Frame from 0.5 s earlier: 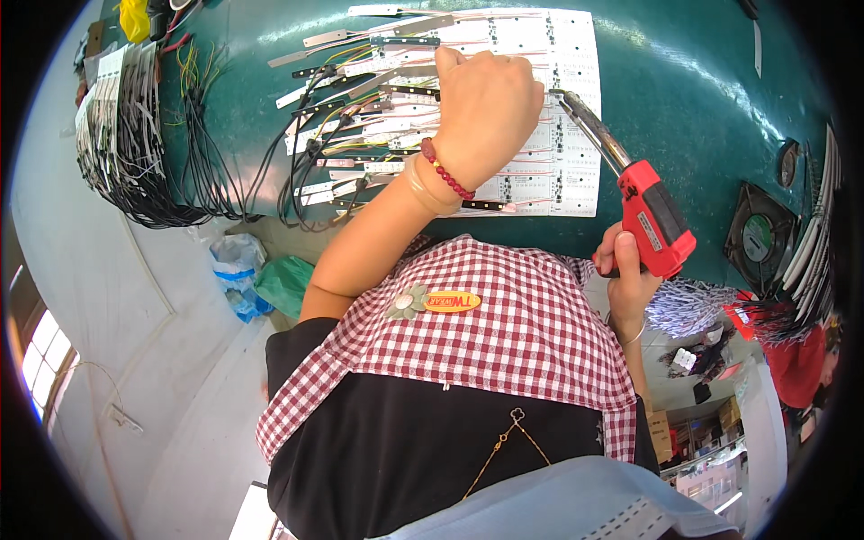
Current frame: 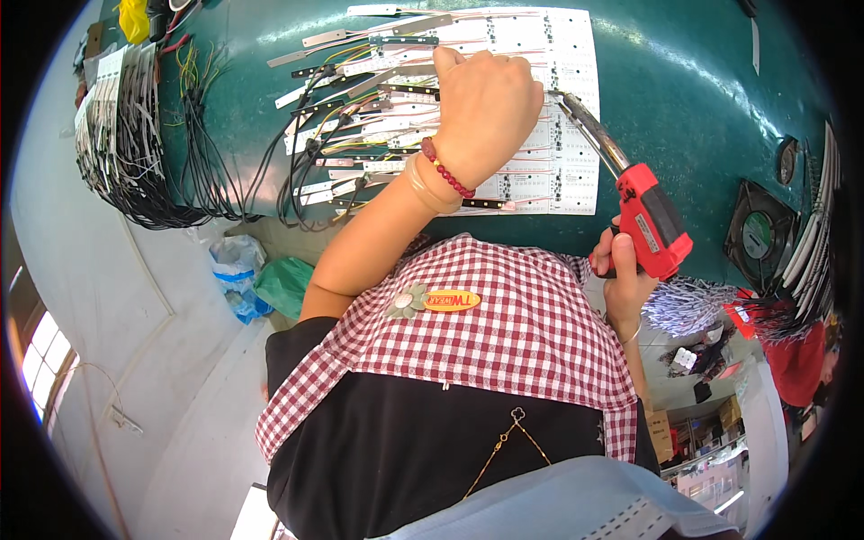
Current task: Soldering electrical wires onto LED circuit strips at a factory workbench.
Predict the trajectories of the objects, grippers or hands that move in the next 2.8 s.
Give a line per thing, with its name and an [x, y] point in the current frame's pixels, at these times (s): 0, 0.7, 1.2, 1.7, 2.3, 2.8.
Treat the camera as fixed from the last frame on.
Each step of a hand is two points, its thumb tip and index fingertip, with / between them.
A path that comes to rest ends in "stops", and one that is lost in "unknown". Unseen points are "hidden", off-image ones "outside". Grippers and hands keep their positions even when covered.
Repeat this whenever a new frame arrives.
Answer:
red soldering gun: [643, 208] [676, 221] [691, 222] [706, 252] [715, 274] [715, 268]
left hand: [530, 80]/[515, 90] [527, 86]/[517, 94] [453, 13]/[443, 10] outside [521, 115]/[505, 99] [495, 115]/[496, 102]
right hand: [620, 236]/[617, 214] [657, 244]/[650, 212] [673, 245]/[666, 212] [691, 272]/[684, 240] [699, 290]/[691, 257] [698, 283]/[690, 251]

